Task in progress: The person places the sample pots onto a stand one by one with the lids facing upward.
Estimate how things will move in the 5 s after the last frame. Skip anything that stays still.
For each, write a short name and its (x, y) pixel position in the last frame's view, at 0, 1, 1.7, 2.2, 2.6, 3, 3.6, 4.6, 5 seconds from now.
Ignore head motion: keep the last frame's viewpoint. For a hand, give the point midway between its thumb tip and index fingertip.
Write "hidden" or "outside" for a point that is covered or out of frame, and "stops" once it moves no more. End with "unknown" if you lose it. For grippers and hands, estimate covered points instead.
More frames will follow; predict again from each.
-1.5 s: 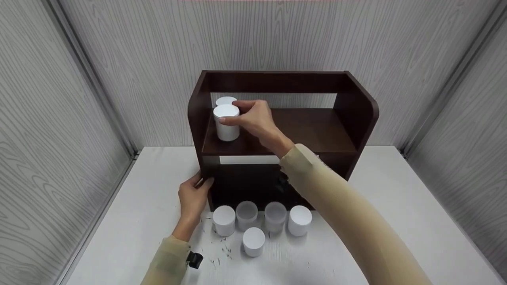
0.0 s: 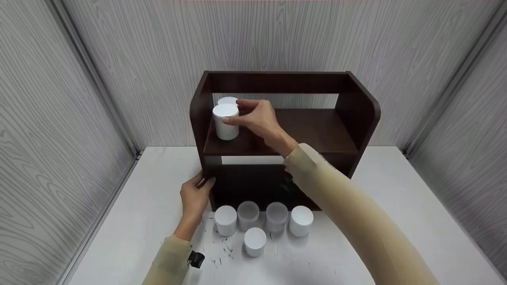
right hand: (227, 107) (276, 156) (296, 196) (304, 205) (308, 208) (308, 210) (306, 208) (300, 210) (300, 211)

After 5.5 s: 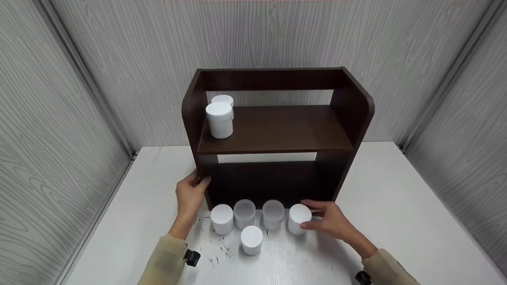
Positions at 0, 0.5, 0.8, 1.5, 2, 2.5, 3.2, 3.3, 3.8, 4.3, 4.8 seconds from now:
white lidded sample pot: (299, 219) (302, 220) (302, 220) (304, 220) (304, 220) (304, 220) (302, 216) (301, 215) (298, 205) (294, 191) (289, 172)
right hand: (298, 210) (300, 210) (300, 210) (302, 211) (302, 211) (302, 210) (299, 207) (298, 205) (295, 195) (291, 181) (288, 162)

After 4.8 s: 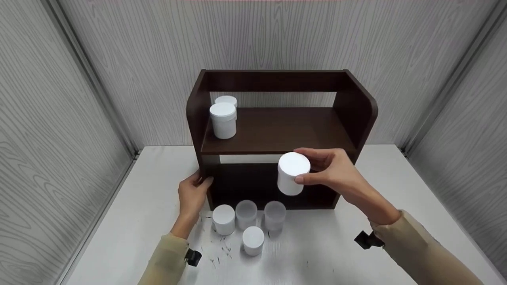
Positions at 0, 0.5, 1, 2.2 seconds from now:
white lidded sample pot: (292, 173) (285, 154) (282, 138) (263, 108)
right hand: (291, 163) (283, 142) (280, 126) (260, 93)

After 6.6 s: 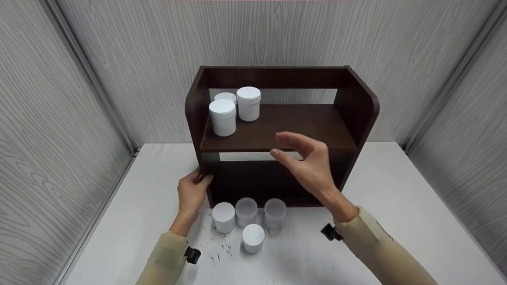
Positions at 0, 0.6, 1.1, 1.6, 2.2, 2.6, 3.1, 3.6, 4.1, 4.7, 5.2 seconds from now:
right hand: (272, 142) (288, 188) (288, 199) (281, 202) (275, 204) (273, 204) (273, 205) (275, 205) stops

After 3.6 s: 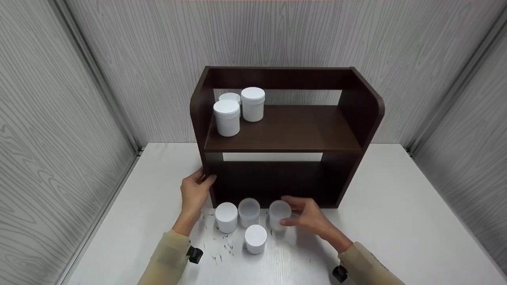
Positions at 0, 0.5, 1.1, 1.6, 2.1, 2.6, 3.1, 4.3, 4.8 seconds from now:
translucent sample pot: (280, 215) (281, 217) (282, 217) (282, 217) (282, 218) (283, 219) (285, 219) (296, 192) (298, 179)
right hand: (278, 206) (279, 207) (280, 208) (280, 208) (280, 208) (281, 208) (283, 208) (294, 183) (296, 168)

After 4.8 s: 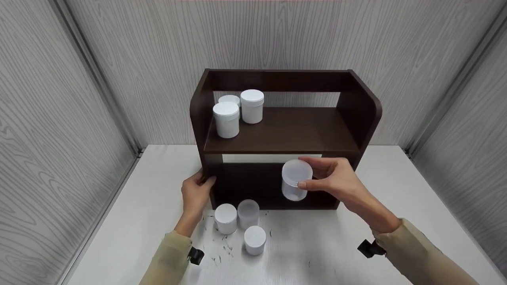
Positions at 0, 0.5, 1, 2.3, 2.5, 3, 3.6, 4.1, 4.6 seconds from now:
translucent sample pot: (296, 180) (294, 165) (289, 145) (262, 124) (260, 122) (255, 121) stops
right hand: (294, 169) (293, 153) (289, 133) (259, 110) (257, 108) (253, 105) (252, 106) (252, 106) (257, 108)

